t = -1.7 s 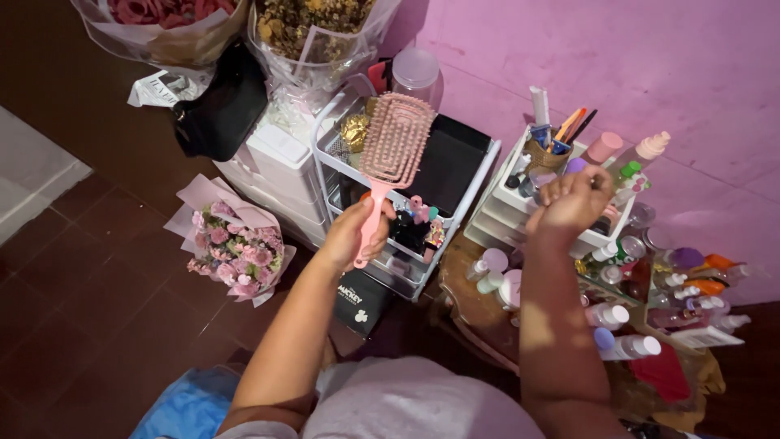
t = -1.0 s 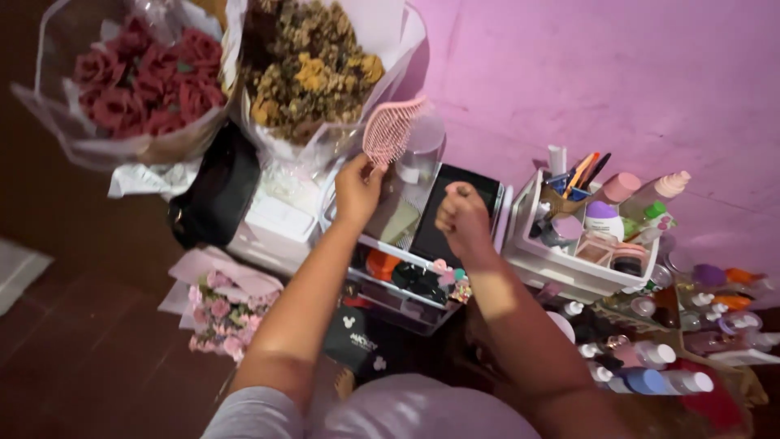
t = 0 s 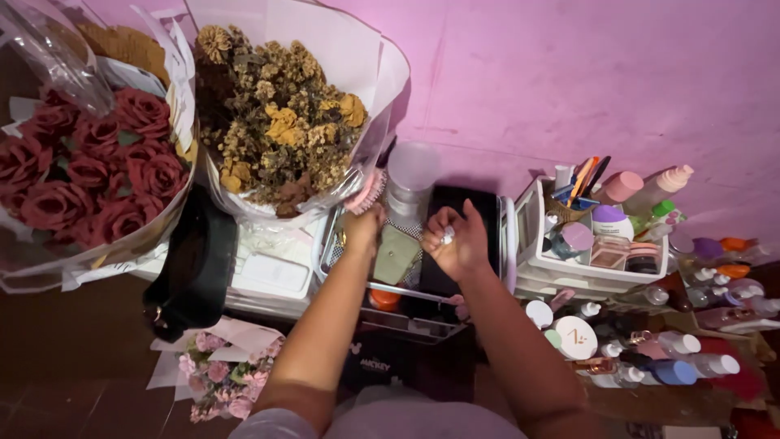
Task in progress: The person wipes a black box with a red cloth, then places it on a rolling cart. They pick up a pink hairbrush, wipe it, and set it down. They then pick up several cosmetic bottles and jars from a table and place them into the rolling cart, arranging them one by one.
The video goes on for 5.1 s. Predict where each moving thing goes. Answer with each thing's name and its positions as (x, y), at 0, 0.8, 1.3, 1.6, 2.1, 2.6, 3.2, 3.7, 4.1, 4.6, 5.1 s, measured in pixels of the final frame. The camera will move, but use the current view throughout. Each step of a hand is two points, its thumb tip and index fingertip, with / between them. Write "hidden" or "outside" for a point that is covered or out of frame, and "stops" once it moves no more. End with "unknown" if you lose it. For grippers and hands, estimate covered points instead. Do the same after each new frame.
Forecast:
pink hairbrush: (367, 195) (361, 206) (392, 146) (389, 147) (387, 177) stops
left hand: (379, 210)/(383, 212) (371, 220)/(356, 216) (393, 166)/(399, 148) (389, 170)/(396, 154) (396, 216)/(395, 199) (488, 255)/(496, 238) (562, 307)/(571, 312) (543, 292)/(550, 320) (623, 363)/(628, 326) (641, 365)/(630, 315) outside/(727, 374)
right hand: (469, 197)/(445, 222) (464, 225)/(469, 254) (442, 198)/(443, 220) (431, 194)/(430, 213) (428, 213)/(421, 205) (484, 279)/(480, 258) (600, 409)/(604, 344) (613, 366)/(603, 354) (627, 297)/(583, 285) (620, 321)/(603, 302) (723, 397)/(665, 350)

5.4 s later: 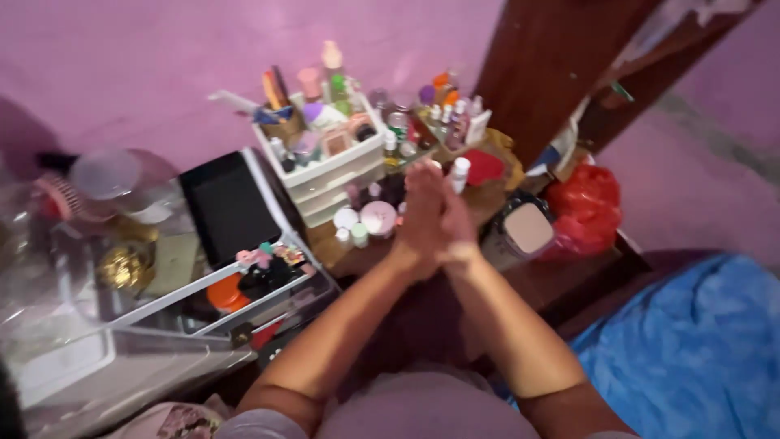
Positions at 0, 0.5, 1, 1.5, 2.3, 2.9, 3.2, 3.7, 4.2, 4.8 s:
black plastic bag: (524, 200) (524, 200) (524, 200) (524, 200) (497, 209) (501, 230) (507, 238) (525, 239) (505, 246) hidden
left hand: (438, 204)/(418, 164) (561, 210)/(561, 166) (549, 176)/(536, 176) (489, 230)/(483, 222) (526, 230)/(510, 238) (526, 230)/(494, 233) (527, 232)/(499, 227) (506, 243)/(530, 224) (530, 251)/(522, 249) (491, 237)/(489, 229)
right hand: (472, 178)/(422, 176) (557, 164)/(534, 167) (593, 179)/(597, 195) (524, 225)/(528, 232) (502, 218)/(500, 219) (497, 246)/(501, 248) (510, 242)/(506, 246) (515, 230)/(505, 229) (504, 264)/(503, 256) (521, 242)/(524, 234)

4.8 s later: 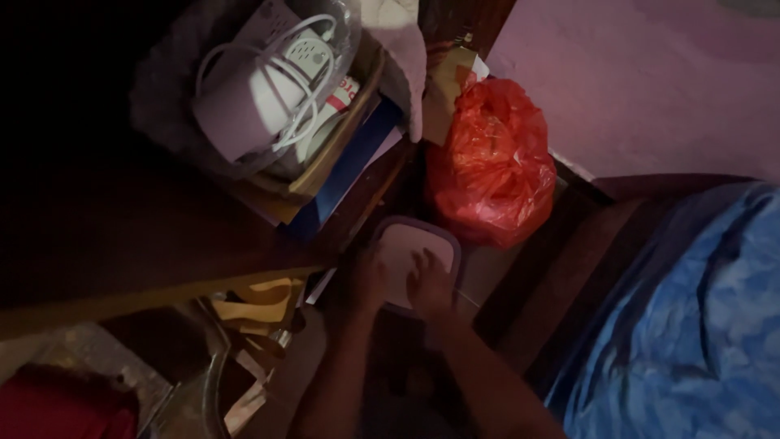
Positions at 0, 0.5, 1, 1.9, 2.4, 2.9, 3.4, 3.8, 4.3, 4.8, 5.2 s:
left hand: (383, 259)/(379, 246) (394, 275)/(389, 255) (378, 280)/(369, 259) (28, 330)/(61, 328) outside outside outside outside (0, 416)/outside outside outside
right hand: (410, 269)/(417, 250) (392, 308)/(405, 280) (397, 282)/(409, 256) (141, 307)/(149, 280) outside outside outside (2, 317)/outside outside (20, 364)/outside (24, 340)/(8, 323)

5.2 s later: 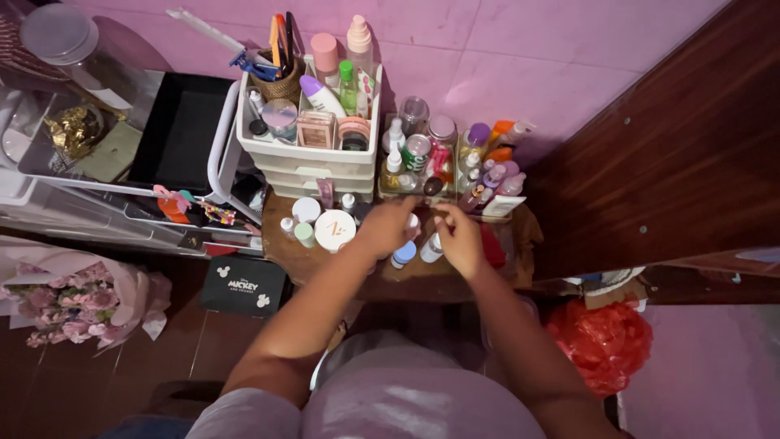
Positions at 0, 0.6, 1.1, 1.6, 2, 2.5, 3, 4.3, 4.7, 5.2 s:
pink bottle with white cap: (412, 227) (393, 216) (222, 278) (177, 234) (171, 168) (92, 137) (71, 103) (207, 41) (191, 51) (192, 66)
left hand: (412, 230)/(416, 199) (391, 214)/(387, 171) (219, 268)/(199, 217) (176, 228)/(166, 201) (164, 161)/(150, 135) (93, 120)/(80, 97) (61, 96)/(59, 69) (184, 34)/(179, 12) (164, 39)/(166, 17) (151, 122)/(149, 95)
right hand: (438, 222)/(436, 209) (388, 234)/(409, 184) (242, 280)/(249, 223) (199, 243)/(209, 190) (191, 185)/(197, 132) (160, 140)/(164, 112) (119, 94)/(122, 72) (189, 54)/(198, 27) (196, 64)/(203, 30) (178, 114)/(190, 95)

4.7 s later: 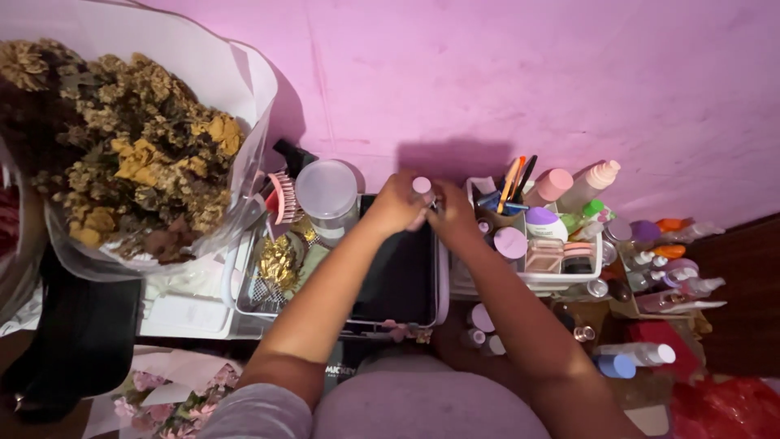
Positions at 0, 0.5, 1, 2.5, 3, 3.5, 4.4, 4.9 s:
pink bottle with white cap: (419, 202) (408, 214) stops
dark bottle with blue cap: (613, 365) (613, 365) (613, 365) (613, 365) (624, 367) (638, 371) (432, 322) (361, 275)
left hand: (431, 206)/(423, 183) (400, 276)/(392, 248) (439, 333)/(441, 315) (620, 374)/(626, 361) (589, 379)/(596, 357) (648, 381)/(654, 346) (445, 353)/(430, 320) (378, 290)/(363, 269)
right hand: (422, 213)/(436, 186) (426, 268)/(440, 251) (479, 341)/(489, 330) (661, 372)/(670, 358) (622, 380)/(632, 359) (626, 395)/(641, 359) (429, 348)/(439, 313) (398, 301)/(405, 292)

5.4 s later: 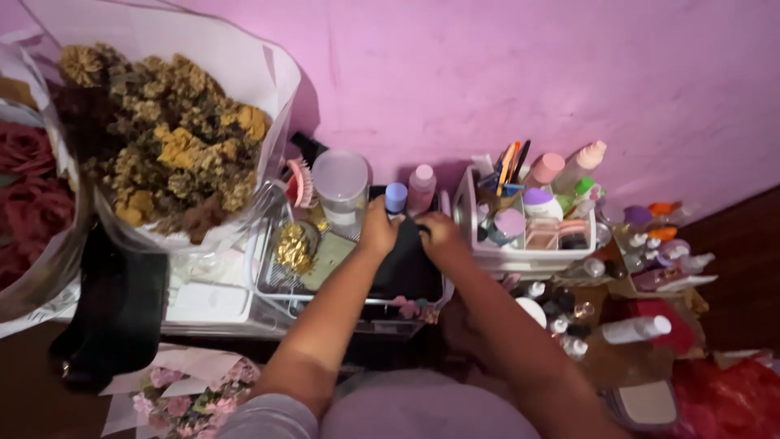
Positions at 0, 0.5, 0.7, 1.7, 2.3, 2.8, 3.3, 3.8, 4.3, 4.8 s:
dark bottle with blue cap: (395, 204) (401, 191) (401, 189) (402, 182) stops
white bottle with lilac cap: (636, 329) (636, 329) (636, 329) (636, 329) (636, 329) (641, 325) (655, 318) (563, 295) (443, 267) (385, 217)
left hand: (404, 218)/(391, 200) (402, 209)/(392, 188) (403, 207)/(394, 188) (442, 281)/(442, 269) (600, 325)/(595, 325) (656, 334)/(655, 311) (684, 327)/(678, 304) (596, 294)/(587, 268) (457, 279)/(447, 252) (393, 219)/(388, 201)
right hand: (421, 234)/(417, 222) (420, 229)/(417, 217) (421, 229)/(419, 219) (464, 274)/(465, 264) (640, 322)/(643, 323) (668, 338)/(676, 323) (637, 339)/(665, 314) (540, 310)/(552, 293) (408, 289)/(429, 257) (411, 245)/(424, 219)

